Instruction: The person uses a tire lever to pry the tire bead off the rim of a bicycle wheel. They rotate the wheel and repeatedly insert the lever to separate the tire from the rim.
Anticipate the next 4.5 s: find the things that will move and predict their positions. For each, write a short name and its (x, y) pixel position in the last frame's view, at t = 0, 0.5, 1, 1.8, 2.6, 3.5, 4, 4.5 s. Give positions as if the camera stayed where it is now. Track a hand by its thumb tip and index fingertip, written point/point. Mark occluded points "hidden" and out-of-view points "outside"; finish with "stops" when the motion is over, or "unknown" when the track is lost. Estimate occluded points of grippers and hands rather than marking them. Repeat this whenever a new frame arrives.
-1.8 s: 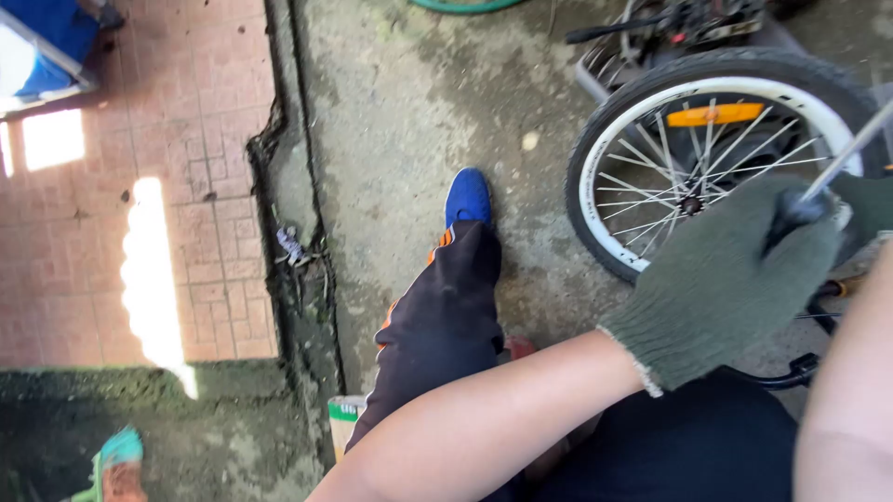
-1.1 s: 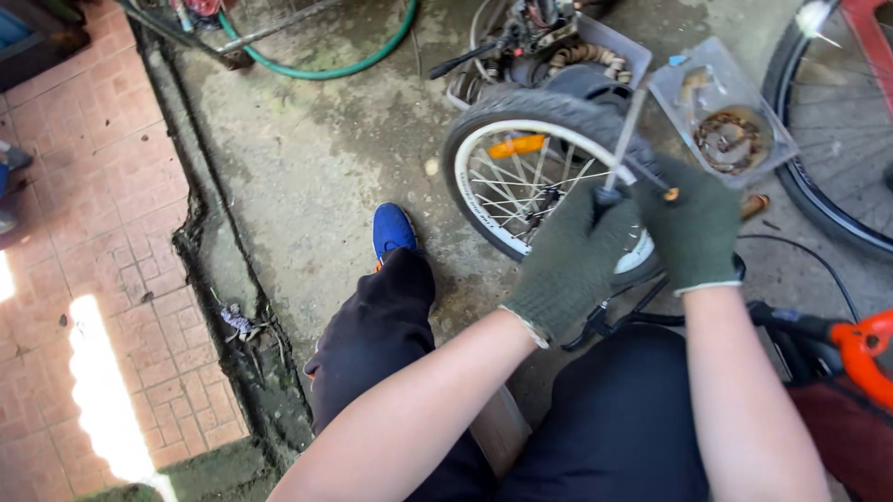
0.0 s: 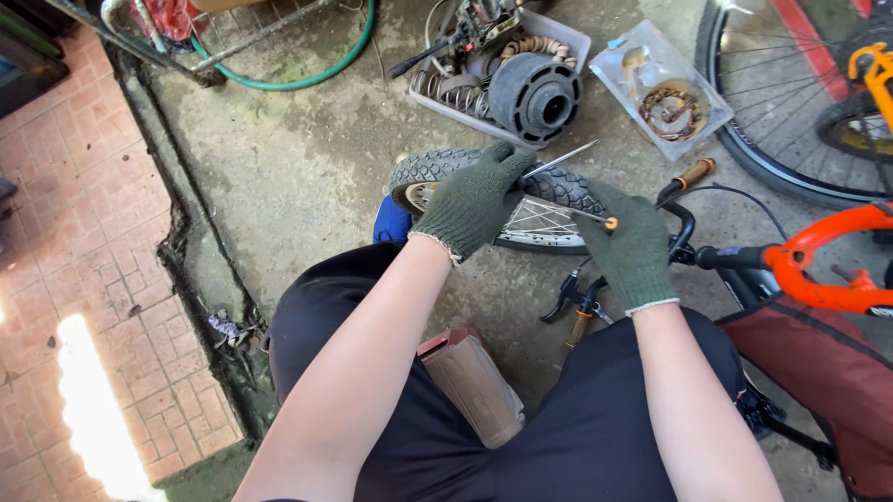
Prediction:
small bicycle wheel with white rim and black tire: (502, 202) (515, 216) (522, 226) (526, 211) (515, 200) (512, 196) stops
screwdriver with black and red handle: (539, 170) (543, 192) (558, 193) (548, 179) (551, 169) (526, 141) (529, 141) (522, 151)
screwdriver with black and orange handle: (600, 219) (646, 276) (620, 334) (642, 293) (625, 206) (603, 208) (555, 282) (534, 288)
left hand: (516, 191)/(533, 156) (531, 219)/(532, 175) (544, 223)/(544, 161) (531, 189)/(528, 164) (533, 173)/(531, 157) (524, 169)/(509, 150) (521, 166)/(508, 145) (507, 173)/(500, 144)
right hand: (578, 221)/(585, 201) (639, 282)/(633, 271) (602, 330)/(601, 334) (625, 297)/(643, 268) (612, 223)/(630, 215) (606, 214)/(612, 212) (556, 269)/(562, 267) (545, 263)/(556, 262)

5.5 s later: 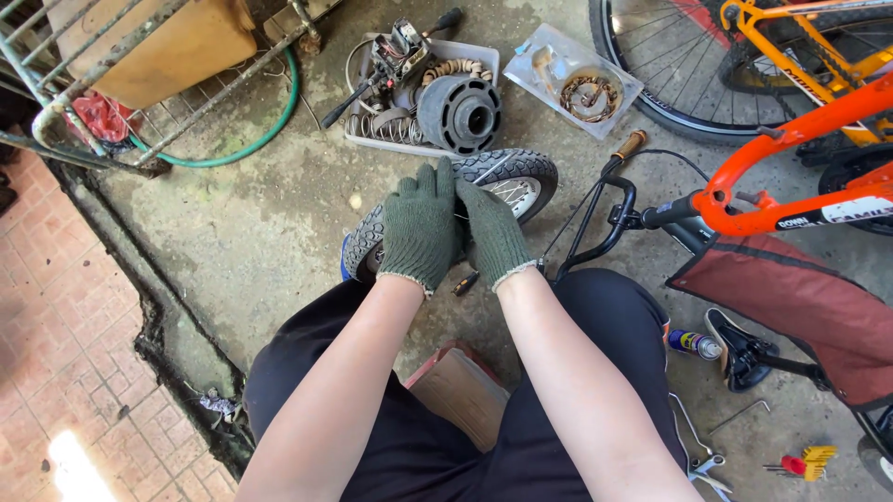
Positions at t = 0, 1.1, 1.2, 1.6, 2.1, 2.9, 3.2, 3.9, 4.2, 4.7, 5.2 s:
screwdriver with black and red handle: (474, 183) (519, 289) (532, 273) (536, 215) (504, 209) (515, 178) (503, 167) (485, 224) (472, 239) (471, 245) (472, 217)
left hand: (451, 210)/(444, 163) (458, 213)/(445, 177) (462, 213)/(449, 179) (468, 208)/(457, 178) (465, 205)/(455, 174) (463, 197)/(452, 172) (464, 194)/(454, 170) (460, 188)/(448, 159) (460, 196)/(447, 153) (449, 196)/(455, 154) (456, 204)/(453, 157)
right hand: (465, 179)/(452, 186) (516, 320)/(521, 299) (535, 292)/(539, 273) (529, 224)/(548, 217) (523, 217)/(525, 208) (527, 176)/(543, 171) (524, 181)/(541, 186) (480, 239)/(499, 233) (463, 253)/(474, 250) (468, 252)/(463, 259) (462, 223)/(469, 223)

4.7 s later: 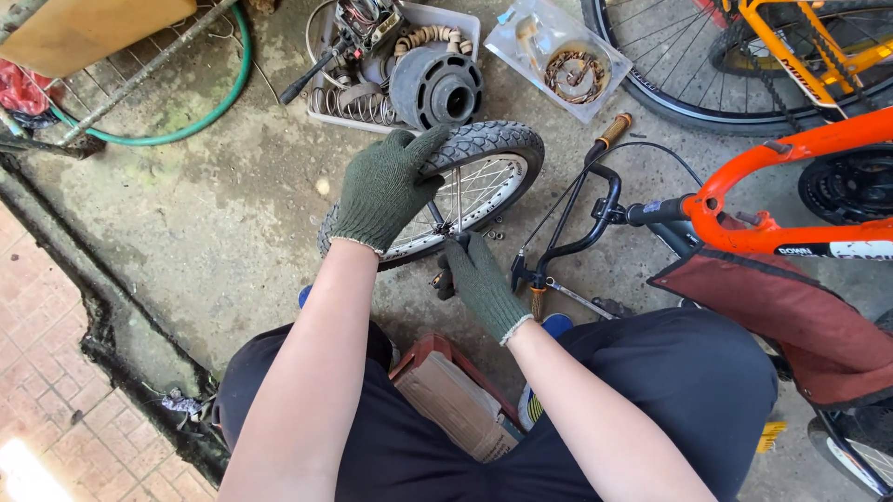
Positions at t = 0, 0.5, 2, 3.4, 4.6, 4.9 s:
screwdriver with black and red handle: (460, 233) (459, 198) (519, 150) (502, 181) (504, 184) (493, 181)
left hand: (437, 183)/(442, 136) (445, 192)/(440, 140) (460, 165)/(441, 137) (458, 169)/(445, 134) (452, 167)/(438, 137) (461, 174)/(450, 137)
right hand: (458, 241)/(452, 248) (449, 205)/(457, 204) (535, 143)/(558, 141) (494, 187)/(511, 197) (508, 182)/(522, 182) (501, 198)/(516, 205)

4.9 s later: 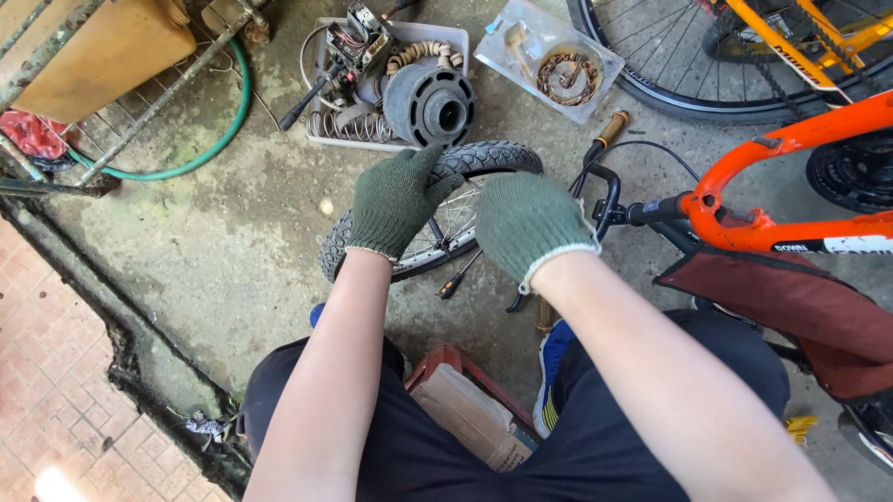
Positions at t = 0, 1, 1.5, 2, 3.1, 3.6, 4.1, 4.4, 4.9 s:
screwdriver with black and red handle: (483, 191) (496, 180) (492, 149) (489, 155) (476, 174) (492, 189) (490, 182) (489, 208) (474, 227)
left hand: (452, 186)/(439, 151) (442, 179)/(425, 156) (451, 185)/(431, 171) (449, 186)/(433, 166) (448, 180)/(431, 156) (454, 184)/(438, 153) (454, 184)/(440, 152) (452, 180)/(437, 148) (445, 193)/(435, 146)
right hand: (492, 207)/(507, 212) (510, 183)/(526, 185) (520, 142)/(528, 151) (511, 161)/(532, 155) (497, 182)/(508, 189) (495, 200)/(508, 207) (501, 202)/(514, 203) (488, 229)/(502, 223) (469, 245)/(480, 236)

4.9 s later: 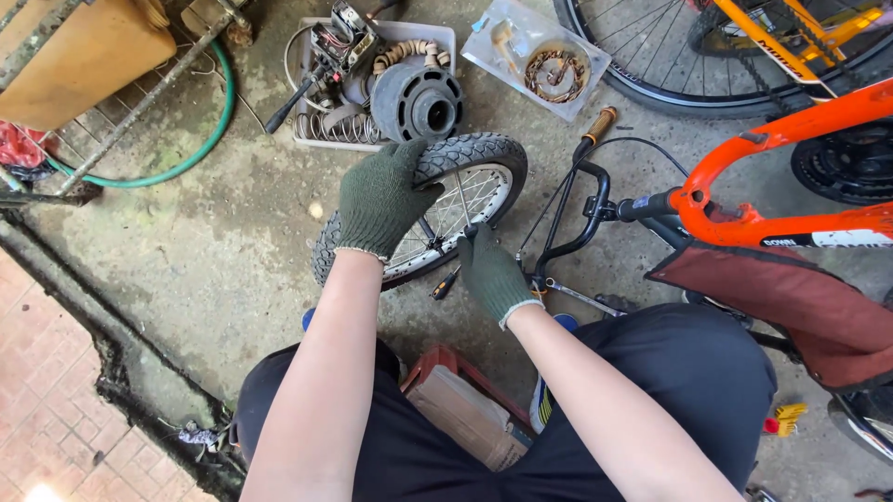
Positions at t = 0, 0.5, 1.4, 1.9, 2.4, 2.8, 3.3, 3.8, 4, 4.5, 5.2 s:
small bicycle wheel with white rim and black tire: (421, 212) (421, 208) (416, 211) (419, 210) (424, 211) (416, 212) (409, 212) (406, 210) (403, 206) (409, 198) (398, 224)
screwdriver with black and red handle: (469, 226) (455, 224) (466, 208) (453, 209) (443, 215) (440, 221) (420, 204) (422, 224) (416, 222) (421, 213) (410, 236)
screwdriver with black and orange handle: (449, 282) (449, 282) (449, 282) (449, 282) (449, 282) (449, 282) (449, 282) (449, 282) (449, 282) (448, 250) (523, 263)
left hand: (437, 195)/(425, 147) (433, 193)/(441, 149) (418, 179)/(406, 150) (424, 182)/(409, 153) (431, 190)/(421, 155) (418, 199)/(411, 150) (421, 200)/(402, 142) (420, 187)/(397, 140) (412, 188)/(391, 139) (421, 189)/(396, 138) (404, 204)/(372, 167)
right hand: (464, 245)/(475, 235) (442, 234)/(448, 239) (462, 223)/(475, 225) (445, 201)/(461, 240) (430, 227)/(437, 230) (424, 228)/(433, 229) (409, 221)/(428, 224) (438, 240)/(442, 226) (458, 274)/(466, 271) (436, 275)/(458, 271) (519, 281)/(538, 285)

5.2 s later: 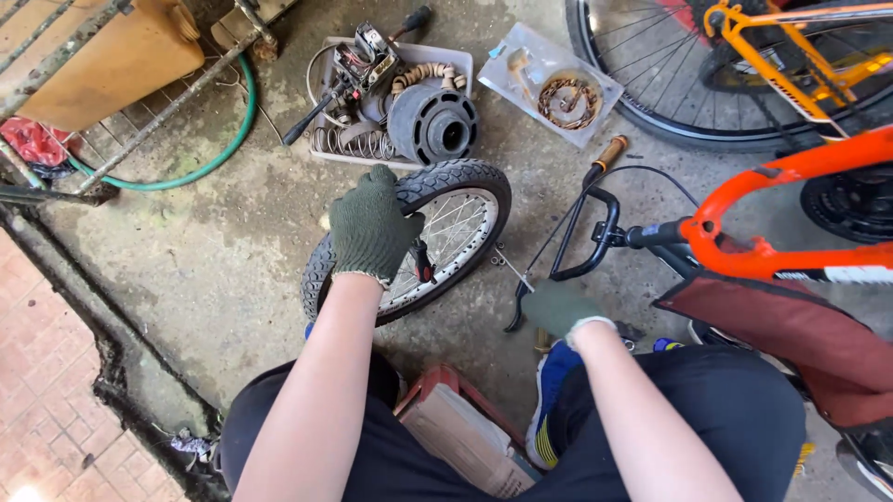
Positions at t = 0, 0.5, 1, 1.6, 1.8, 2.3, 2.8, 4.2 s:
screwdriver with black and orange handle: (527, 284) (527, 264) (455, 236) (452, 212) (442, 231) (406, 249) (370, 261) (464, 220)
left hand: (416, 224)/(389, 188) (417, 234)/(401, 184) (421, 230)/(405, 187) (418, 227)/(403, 190) (415, 225)/(400, 191) (415, 223)/(397, 182) (416, 224)/(399, 181) (439, 204)/(427, 169)
right hand: (521, 305)/(538, 311) (527, 223)/(536, 212) (513, 188)/(517, 180) (499, 187)/(514, 176) (499, 208)/(499, 192) (473, 234)/(481, 238) (464, 261)/(466, 226) (452, 264)/(452, 242)

